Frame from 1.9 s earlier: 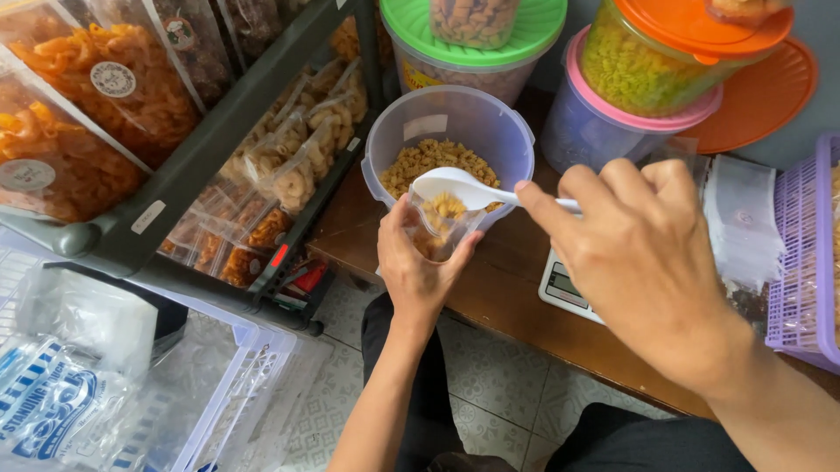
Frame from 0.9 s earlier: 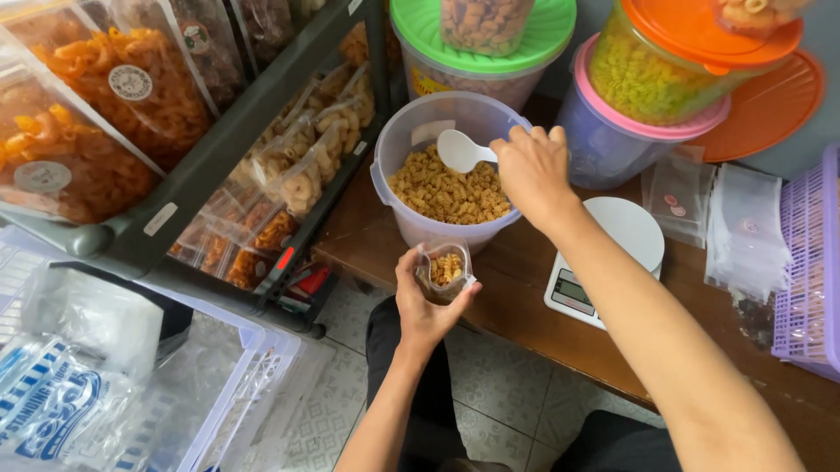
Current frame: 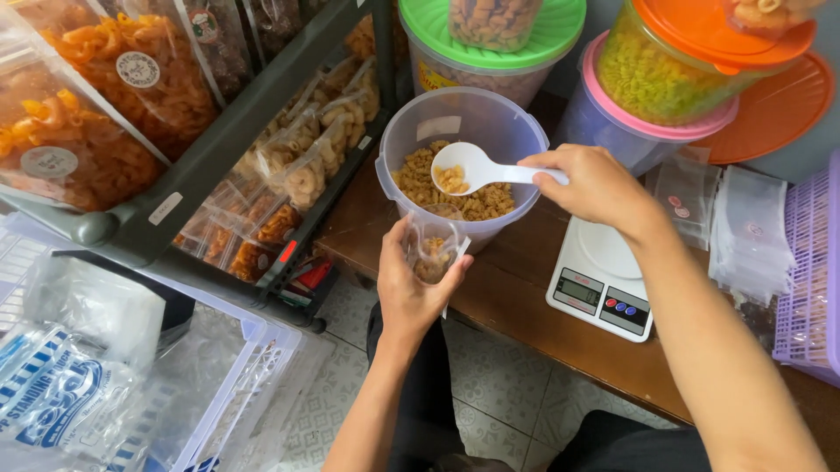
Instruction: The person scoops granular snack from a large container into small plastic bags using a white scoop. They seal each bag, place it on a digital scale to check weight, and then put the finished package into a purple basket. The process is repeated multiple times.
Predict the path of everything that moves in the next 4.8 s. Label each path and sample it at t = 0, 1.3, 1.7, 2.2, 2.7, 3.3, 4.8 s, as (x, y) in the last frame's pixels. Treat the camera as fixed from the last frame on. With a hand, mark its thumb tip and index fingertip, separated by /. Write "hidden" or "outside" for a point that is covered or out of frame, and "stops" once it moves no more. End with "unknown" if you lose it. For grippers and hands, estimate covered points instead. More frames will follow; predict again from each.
white plastic scoop: (491, 172) (514, 146) (497, 154) (483, 181) (457, 176) (543, 153) (463, 161)
small clear bag of snack: (432, 253) (437, 242) (437, 270) (422, 265) (411, 256) (445, 208) (441, 241)
left hand: (471, 261)/(409, 219) (471, 257)/(409, 215) (425, 249)/(407, 217) (423, 252)/(389, 214) (428, 250)/(381, 214) (482, 223)/(419, 178) (475, 248)/(409, 208)
right hand: (538, 177)/(521, 165) (567, 169)/(553, 142) (522, 154)/(520, 158) (518, 188)/(508, 178) (496, 186)/(483, 174) (609, 165)/(585, 140) (499, 173)/(496, 166)

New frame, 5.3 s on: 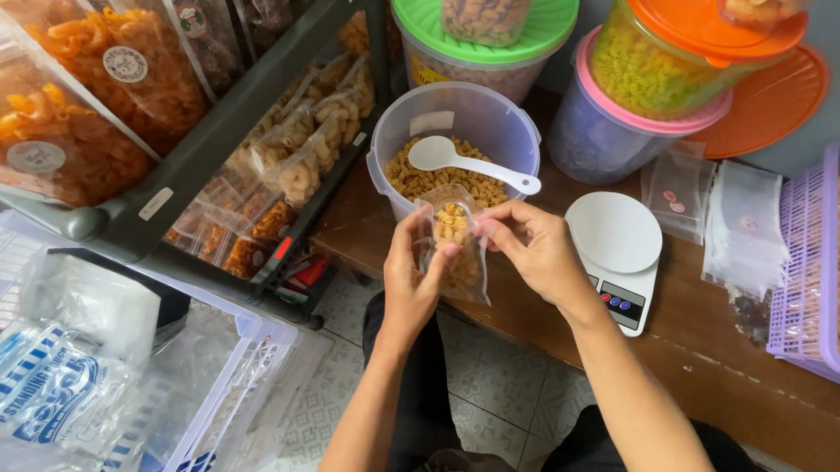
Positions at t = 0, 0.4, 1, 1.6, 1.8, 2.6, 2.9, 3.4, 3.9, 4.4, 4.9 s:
small clear bag of snack: (454, 246) (458, 250) (458, 246) (468, 263) (466, 260) (464, 279) (471, 294) (471, 294) (476, 295) (471, 302) (474, 306)
left hand: (458, 243)/(425, 203) (438, 231)/(435, 231) (432, 228)/(428, 234) (437, 267)/(440, 263) (432, 264)/(435, 261) (476, 275)/(460, 245) (488, 275)/(474, 266) (482, 272)/(477, 266) (473, 266)/(473, 257) (472, 266)/(469, 265) (481, 274)/(477, 274)
right hand: (481, 220)/(474, 217) (494, 210)/(483, 210) (493, 233)/(487, 232) (497, 268)/(496, 264) (494, 263)/(492, 264) (491, 275)/(485, 262) (485, 272)/(482, 264) (494, 273)/(492, 262) (504, 269)/(500, 269) (497, 275)/(493, 272) (489, 282)/(486, 274)

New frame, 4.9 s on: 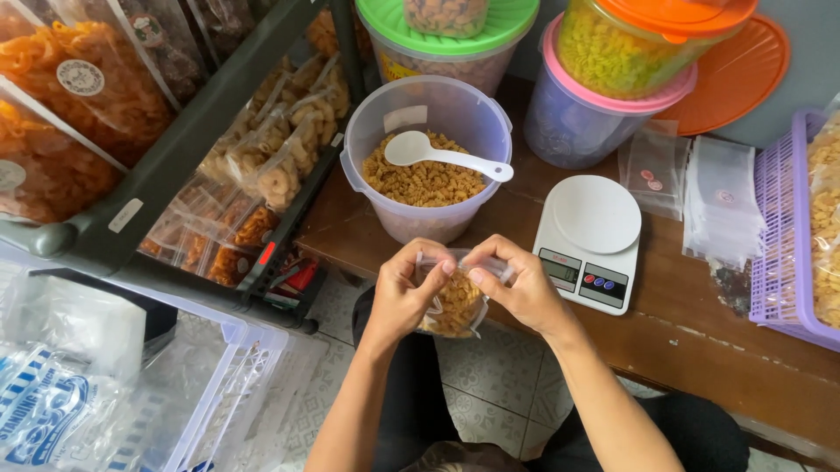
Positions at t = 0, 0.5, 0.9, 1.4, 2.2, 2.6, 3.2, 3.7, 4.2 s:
small clear bag of snack: (454, 296) (454, 296) (458, 300) (454, 295) (543, 275) (592, 257) (604, 219) (611, 220) (611, 220)
left hand: (458, 264)/(455, 265) (460, 262)/(458, 260) (455, 257)/(466, 259) (449, 256)/(451, 256) (571, 347)/(515, 260) (605, 300)/(586, 263) (614, 231)/(581, 211) (592, 215)/(559, 196) (582, 222)/(560, 209)
right hand: (467, 272)/(465, 264) (468, 267)/(469, 266) (465, 269)/(465, 271) (476, 264)/(478, 266) (570, 264)/(575, 276) (629, 277)/(634, 245) (615, 227)/(622, 218) (661, 239)/(664, 228) (669, 264)/(666, 252)

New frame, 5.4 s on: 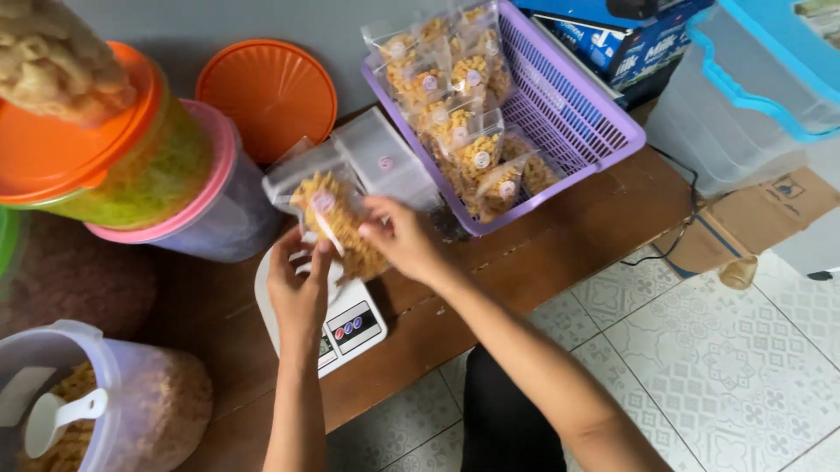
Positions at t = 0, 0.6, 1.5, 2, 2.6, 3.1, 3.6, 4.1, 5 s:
small clear bag of snack: (331, 216) (537, 48) (496, 100) (497, 99) (492, 98) (493, 97) (468, 91) stops
empty clear zip bag: hidden hidden hidden hidden hidden hidden hidden (387, 166) (197, 389)
left hand: (329, 237)/(303, 229) (530, 63)/(518, 67) (484, 90)/(479, 89) (481, 86)/(472, 83) (472, 78)/(475, 76) (481, 75)/(473, 54) (384, 190)/(378, 172) (389, 206)/(393, 203) (219, 402)/(227, 392)
right hand: (354, 228)/(358, 203) (566, 64)/(566, 38) (511, 106)/(506, 97) (521, 114)/(517, 93) (515, 86)/(509, 85) (527, 83)/(522, 73) (406, 169)/(393, 162) (409, 207)/(393, 187) (248, 382)/(242, 387)

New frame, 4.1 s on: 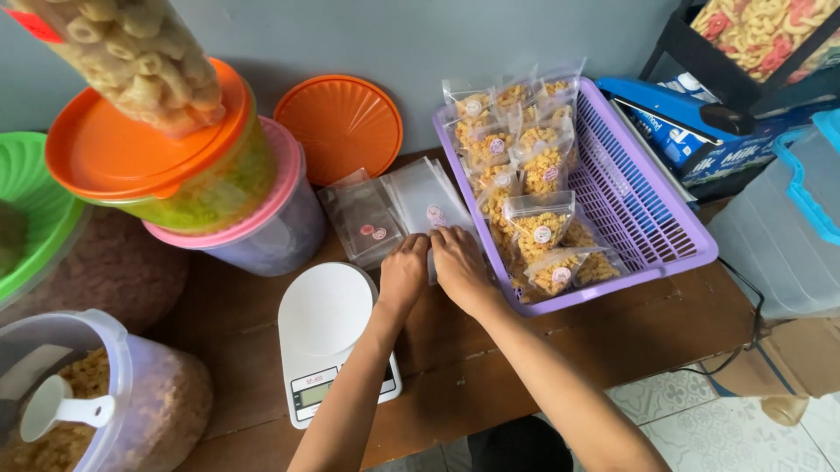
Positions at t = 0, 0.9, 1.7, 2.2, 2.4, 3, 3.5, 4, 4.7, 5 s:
empty clear zip bag: (430, 210) (190, 409) outside outside outside outside outside outside outside outside
left hand: (423, 249)/(427, 247) (209, 431)/(219, 420) outside outside outside outside outside outside outside outside
right hand: (443, 256)/(431, 232) (243, 412)/(235, 419) outside outside outside outside outside outside outside outside

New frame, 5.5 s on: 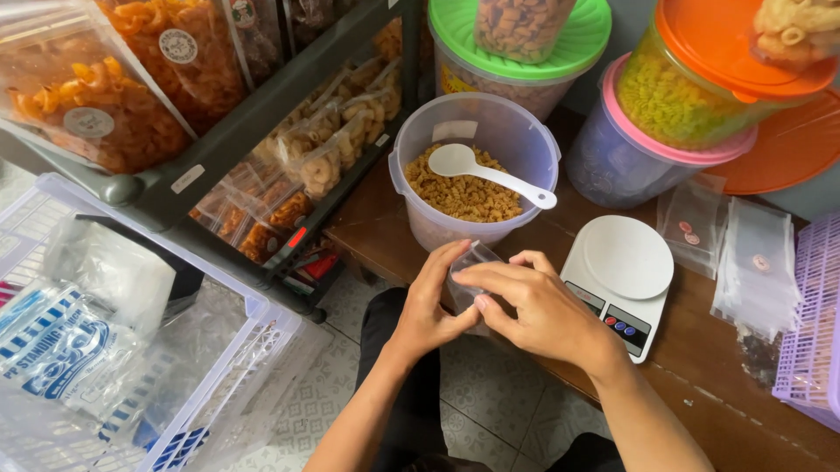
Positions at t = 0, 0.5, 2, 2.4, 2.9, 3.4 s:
white plastic scoop: (484, 172) (484, 172) (480, 169) (479, 160) (461, 186) (484, 189)
empty clear zip bag: (471, 275) (463, 327) (453, 272) (443, 267) (444, 266) (435, 264)
left hand: (487, 301)/(468, 240) (463, 290)/(473, 241) (466, 303)/(443, 237) (459, 295)/(431, 233) (463, 290)/(432, 231) (466, 278)/(423, 221)
right hand: (475, 301)/(456, 278) (469, 289)/(459, 281) (505, 185)/(507, 173) (508, 179)/(503, 166) (491, 201)/(484, 186) (522, 205)/(512, 189)

